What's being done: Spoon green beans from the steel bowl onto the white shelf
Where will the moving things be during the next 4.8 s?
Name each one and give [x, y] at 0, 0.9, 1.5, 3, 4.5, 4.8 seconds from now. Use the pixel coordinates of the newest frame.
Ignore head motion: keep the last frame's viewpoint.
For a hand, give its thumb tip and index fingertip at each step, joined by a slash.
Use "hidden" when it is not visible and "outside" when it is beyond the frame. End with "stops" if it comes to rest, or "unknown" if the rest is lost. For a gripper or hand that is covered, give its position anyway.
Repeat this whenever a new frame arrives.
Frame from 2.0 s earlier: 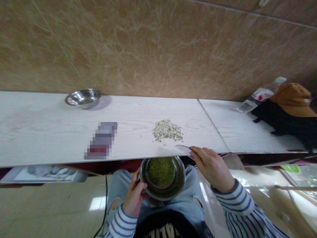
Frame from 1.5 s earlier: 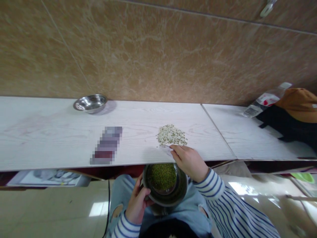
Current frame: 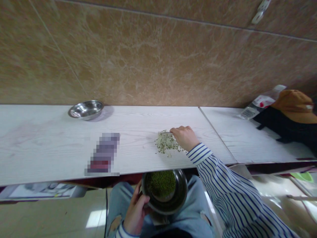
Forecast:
steel bowl of green mung beans: [164, 189] [169, 188] [171, 189] stops
small metal spoon: [170, 132] [171, 144] [172, 149] [175, 153] [182, 159] [184, 160]
left hand: [148, 195]/[143, 180] [153, 195]/[146, 178] [155, 196]/[149, 179] stops
right hand: [173, 133]/[172, 133] [177, 147]/[174, 146] [178, 152]/[175, 151] [181, 155]/[178, 153] [191, 162]/[186, 160] [194, 164]/[188, 161]

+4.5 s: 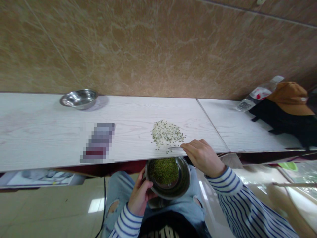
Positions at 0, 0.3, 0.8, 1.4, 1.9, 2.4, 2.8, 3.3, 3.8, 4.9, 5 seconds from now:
small metal spoon: [177, 147] [179, 148] [184, 147] [182, 148] [183, 146] [181, 149] [177, 150] [170, 150] [168, 146] [163, 154] [164, 155]
left hand: [152, 182]/[147, 167] [152, 182]/[147, 167] [152, 182]/[147, 166] [152, 182]/[146, 166] [152, 182]/[146, 166] [151, 181]/[145, 166] [151, 181]/[145, 166] [148, 182]/[143, 166] stops
right hand: [185, 150]/[181, 148] [188, 152]/[183, 149] [192, 151]/[188, 149] [191, 152]/[187, 149] [191, 150]/[186, 148] [190, 153]/[186, 151] [186, 154]/[182, 152] [178, 154]/[174, 151] [175, 150]/[171, 147] [172, 154]/[167, 154] [172, 156]/[167, 155]

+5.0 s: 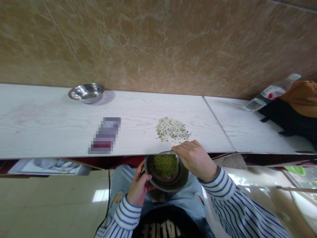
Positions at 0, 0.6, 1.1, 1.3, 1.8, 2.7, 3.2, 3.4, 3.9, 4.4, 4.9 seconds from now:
small metal spoon: [169, 151] [175, 145] [156, 132] [161, 130] [172, 128] [171, 129] [171, 135] [171, 137] [173, 142] [179, 145] [178, 148]
right hand: [178, 152]/[172, 151] [182, 150]/[178, 146] [158, 136]/[157, 133] [162, 134]/[162, 131] [175, 131]/[174, 129] [175, 133]/[172, 131] [177, 139]/[173, 136] [176, 142]/[172, 139] [180, 146]/[175, 143] [187, 152]/[183, 148] [186, 153]/[181, 149]

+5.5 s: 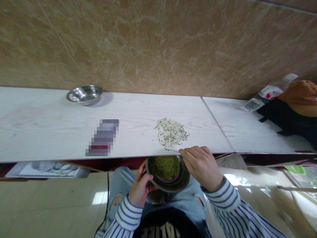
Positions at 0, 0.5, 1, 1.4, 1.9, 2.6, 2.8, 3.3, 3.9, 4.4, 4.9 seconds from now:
small metal spoon: [175, 151] [176, 147] [176, 140] [175, 148] [177, 143] [172, 147] [174, 146] [172, 146] [172, 147] [174, 144] [172, 144]
right hand: [184, 156]/[180, 153] [184, 152]/[179, 149] [184, 145]/[179, 142] [184, 152]/[180, 150] [185, 148]/[181, 145] [180, 151]/[176, 149] [182, 149]/[177, 146] [180, 150]/[176, 147] [181, 151]/[176, 149] [182, 149]/[177, 146] [180, 148]/[175, 144]

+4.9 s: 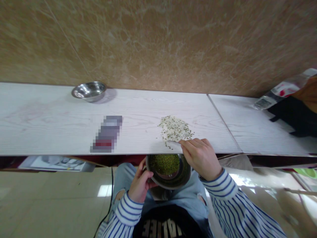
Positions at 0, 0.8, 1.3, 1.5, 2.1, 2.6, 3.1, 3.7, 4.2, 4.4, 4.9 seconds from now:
steel bowl of green mung beans: [169, 167] [168, 167] [167, 168] [167, 168] [164, 174] [167, 174] [162, 175] [163, 172] [159, 171] [159, 172] [163, 173]
small metal spoon: [176, 142] [176, 142] [174, 144] [174, 144] [172, 146] [170, 149] [173, 147] [172, 132] [160, 141] [159, 152] [188, 146]
left hand: [153, 172]/[148, 158] [152, 172]/[147, 157] [152, 173]/[146, 157] [151, 173]/[146, 157] [147, 180]/[143, 163] [149, 180]/[146, 162] [144, 180]/[140, 165] [145, 175]/[141, 161] [142, 175]/[138, 161] [141, 176]/[137, 161] [146, 178]/[140, 163]
right hand: [184, 147]/[179, 143] [184, 148]/[179, 143] [182, 148]/[177, 144] [183, 148]/[178, 144] [181, 150]/[177, 147] [178, 154]/[173, 150] [179, 153]/[175, 149] [177, 138]/[174, 135] [168, 145]/[163, 142] [168, 155]/[162, 152] [194, 154]/[191, 148]

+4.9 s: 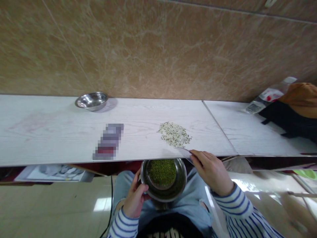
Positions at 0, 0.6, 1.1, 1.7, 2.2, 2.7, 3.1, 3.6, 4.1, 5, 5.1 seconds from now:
steel bowl of green mung beans: [163, 178] [171, 179] [173, 177] [176, 177] [177, 177] [179, 177] stops
small metal spoon: [186, 150] [178, 142] [173, 129] [179, 134] [192, 131] [199, 133] [198, 139] [199, 145] [198, 149] [197, 152] [197, 153]
left hand: [148, 184]/[141, 169] [155, 182]/[148, 167] [157, 179]/[152, 166] [160, 180]/[156, 165] [161, 180]/[156, 165] [164, 180]/[157, 165] stops
right hand: [193, 157]/[189, 152] [185, 142]/[181, 142] [178, 130]/[176, 129] [186, 136]/[182, 135] [199, 135]/[196, 132] [204, 138]/[201, 135] [205, 145]/[201, 142] [206, 152]/[203, 148] [206, 156]/[201, 151] [206, 160]/[202, 155] [206, 160]/[202, 156]

